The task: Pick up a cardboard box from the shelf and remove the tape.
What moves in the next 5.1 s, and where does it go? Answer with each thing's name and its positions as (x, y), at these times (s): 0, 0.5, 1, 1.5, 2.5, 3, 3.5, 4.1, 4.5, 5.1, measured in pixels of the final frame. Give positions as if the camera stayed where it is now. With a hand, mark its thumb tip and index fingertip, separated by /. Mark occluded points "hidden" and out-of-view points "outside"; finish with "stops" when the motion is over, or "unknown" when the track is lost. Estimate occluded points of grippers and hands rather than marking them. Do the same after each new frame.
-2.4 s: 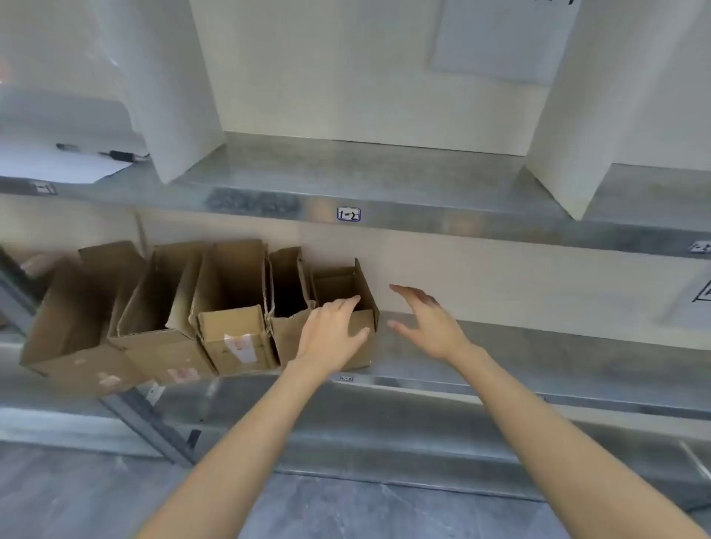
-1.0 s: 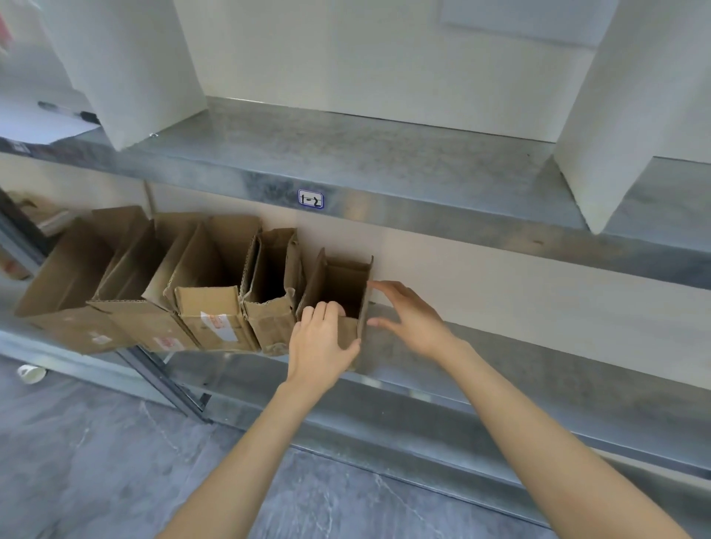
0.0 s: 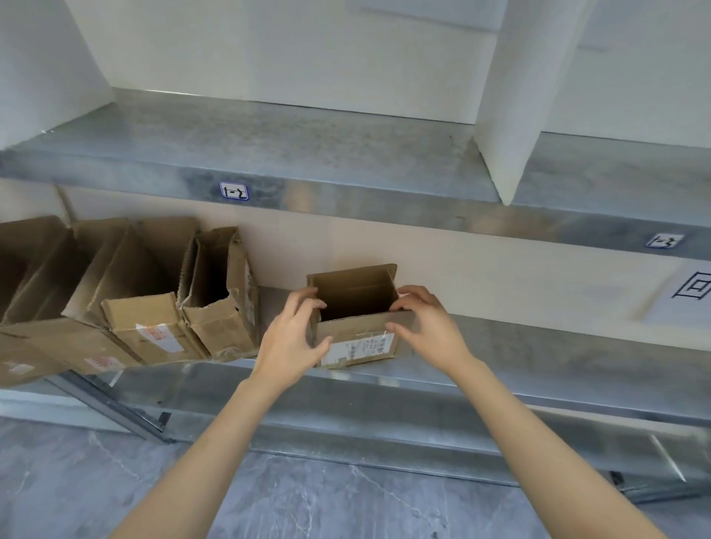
small cardboard box with white shipping label: (355, 317) (357, 319) (355, 320) (356, 300) (365, 333) (338, 316) (353, 313) (359, 313) (356, 333) (364, 336)
clear packing tape: hidden hidden hidden hidden (365, 331) (339, 304) (356, 292) (361, 299) (357, 313) (380, 320)
left hand: (333, 337)/(325, 306) (327, 354)/(313, 319) (333, 355)/(305, 306) (329, 334)/(306, 296) (344, 342)/(316, 294) (322, 315)/(295, 278) (337, 300)/(320, 266) (344, 313)/(328, 275) (342, 322)/(323, 288) (364, 315)/(360, 298)
right hand: (389, 322)/(392, 310) (400, 338)/(411, 314) (394, 333)/(406, 305) (381, 331)/(395, 300) (394, 317)/(411, 296) (358, 311)/(369, 279) (372, 302)/(385, 275) (376, 313)/(388, 278) (376, 312)/(383, 288) (379, 320)/(397, 292)

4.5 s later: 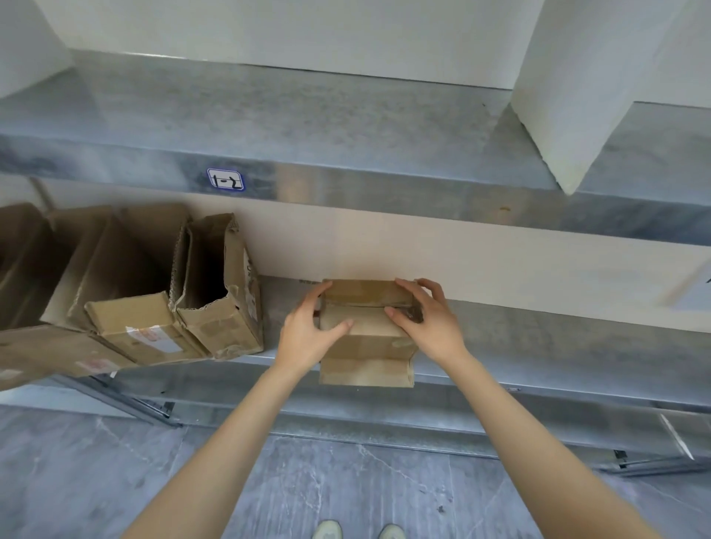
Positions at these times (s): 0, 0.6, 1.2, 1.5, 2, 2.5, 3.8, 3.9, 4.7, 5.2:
clear packing tape: (368, 307) (393, 313) (399, 325) (404, 322) (404, 323) (404, 321) (404, 319) (404, 321) (413, 321) (417, 322)
left hand: (352, 318)/(331, 280) (377, 310)/(370, 290) (378, 322)/(370, 296) (379, 321)/(371, 296) (380, 321)/(373, 297) (381, 319)/(373, 297) (394, 317)/(373, 292) stops
right hand: (389, 306)/(396, 279) (393, 315)/(411, 283) (409, 299)/(406, 299) (408, 301)/(410, 287) (406, 304)/(398, 288) (406, 301)/(403, 283) (411, 297)/(419, 286) (410, 297)/(419, 286) (428, 290)/(426, 286) (441, 303)/(440, 301)

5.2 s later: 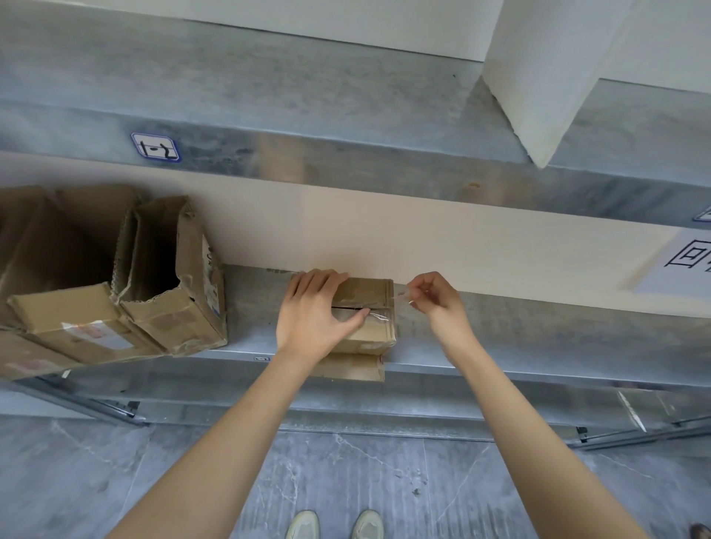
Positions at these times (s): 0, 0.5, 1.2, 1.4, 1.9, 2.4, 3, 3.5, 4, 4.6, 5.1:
clear packing tape: (388, 310) (385, 307) (385, 312) (386, 310) (394, 304) (394, 306) (398, 314) (399, 311) (399, 327) (400, 335) (399, 315)
left hand: (364, 308)/(342, 280) (363, 308)/(342, 279) (364, 308)/(343, 280) (363, 308)/(342, 280) (386, 297)/(364, 286) (391, 295)/(366, 285) (393, 296)/(367, 285) (394, 295)/(368, 285) (403, 305)/(370, 284) stops
right hand: (413, 290)/(411, 288) (395, 299)/(393, 289) (390, 311)/(389, 289) (389, 312)/(388, 290) (396, 308)/(400, 289) (400, 307)/(403, 298) (410, 314)/(415, 315) (415, 318)/(410, 299) (408, 329)/(412, 329) (398, 349)/(427, 333) (444, 337)/(465, 344)

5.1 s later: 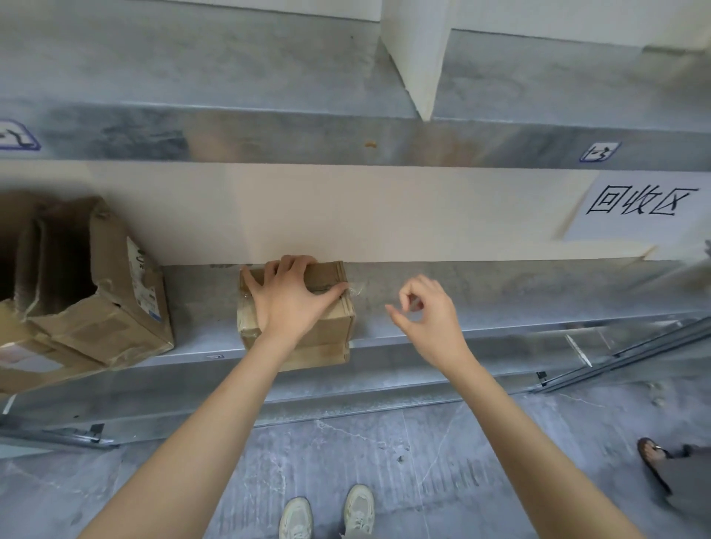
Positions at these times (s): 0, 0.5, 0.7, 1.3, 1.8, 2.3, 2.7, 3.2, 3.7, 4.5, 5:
small cardboard box with white shipping label: (297, 312) (296, 314) (289, 315) (280, 318) (288, 316) stops
clear packing tape: (352, 290) (352, 290) (328, 298) (276, 299) (266, 307) (262, 308) (261, 300) (247, 297) (254, 308) (249, 306) (248, 298)
left hand: (345, 281)/(316, 266) (309, 279)/(298, 259) (293, 297)/(278, 272) (275, 330)/(230, 276) (240, 315)/(229, 290) (257, 272)/(265, 278) (251, 272)/(252, 262) (212, 270)/(208, 262) (236, 299)/(239, 272) (212, 311)/(223, 299) (220, 301)/(229, 293)
right hand: (389, 306)/(407, 309) (366, 290)/(347, 286) (342, 291)/(325, 293) (311, 287)/(286, 253) (253, 300)/(260, 270) (255, 305)/(264, 285) (254, 305)/(262, 285) (252, 302)/(252, 279) (253, 300)/(245, 277) (256, 297)/(248, 275) (243, 296)/(254, 276)

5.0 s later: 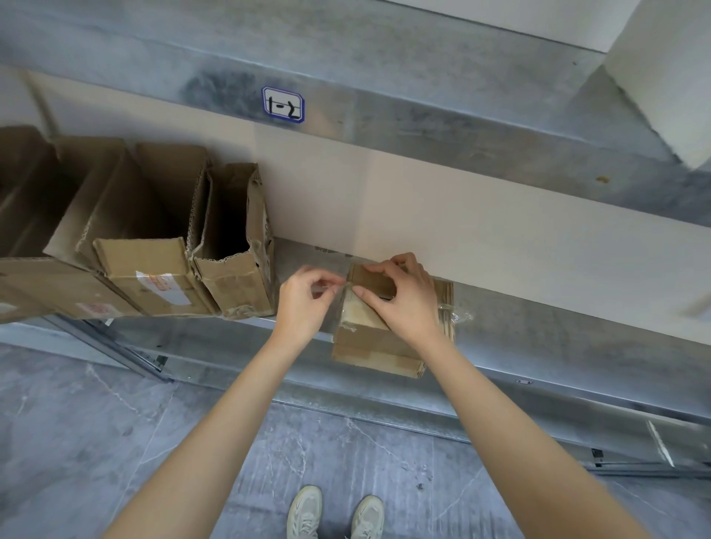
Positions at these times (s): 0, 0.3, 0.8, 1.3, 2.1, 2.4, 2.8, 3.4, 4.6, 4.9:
clear packing tape: (347, 288) (348, 286) (346, 289) (347, 289) (340, 285) (339, 287) (334, 282) (343, 283) (334, 298) (341, 298)
left hand: (334, 285)/(345, 280) (332, 292)/(348, 283) (328, 301)/(349, 285) (348, 289)/(348, 281) (333, 281)/(338, 281) (333, 301)/(339, 278) (324, 288)/(334, 286) (327, 294)/(343, 273) (331, 302)/(327, 310) (346, 299)/(338, 302)

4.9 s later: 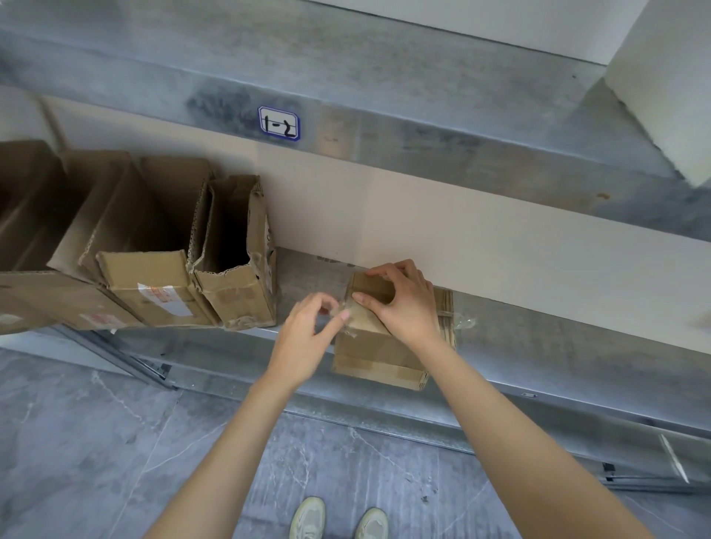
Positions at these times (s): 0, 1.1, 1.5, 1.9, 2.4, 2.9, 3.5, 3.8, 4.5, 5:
clear packing tape: (342, 310) (345, 329) (345, 335) (341, 316) (394, 265) (403, 287) (413, 311) (413, 311) (444, 320) (440, 299)
left hand: (347, 311)/(339, 313) (330, 330)/(339, 327) (330, 339)/(343, 336) (330, 318)/(334, 312) (389, 278)/(379, 251) (401, 293)/(398, 263) (422, 312)/(415, 285) (447, 334)/(425, 288) (446, 341)/(424, 291) (447, 334)/(425, 287)
right hand: (354, 293)/(368, 276) (355, 293)/(368, 275) (355, 293)/(368, 275) (357, 288)/(367, 275) (409, 257)/(395, 255) (417, 271)/(409, 258) (448, 268)/(445, 266) (493, 307)/(484, 283) (455, 312)/(464, 322) (456, 285)/(465, 289)

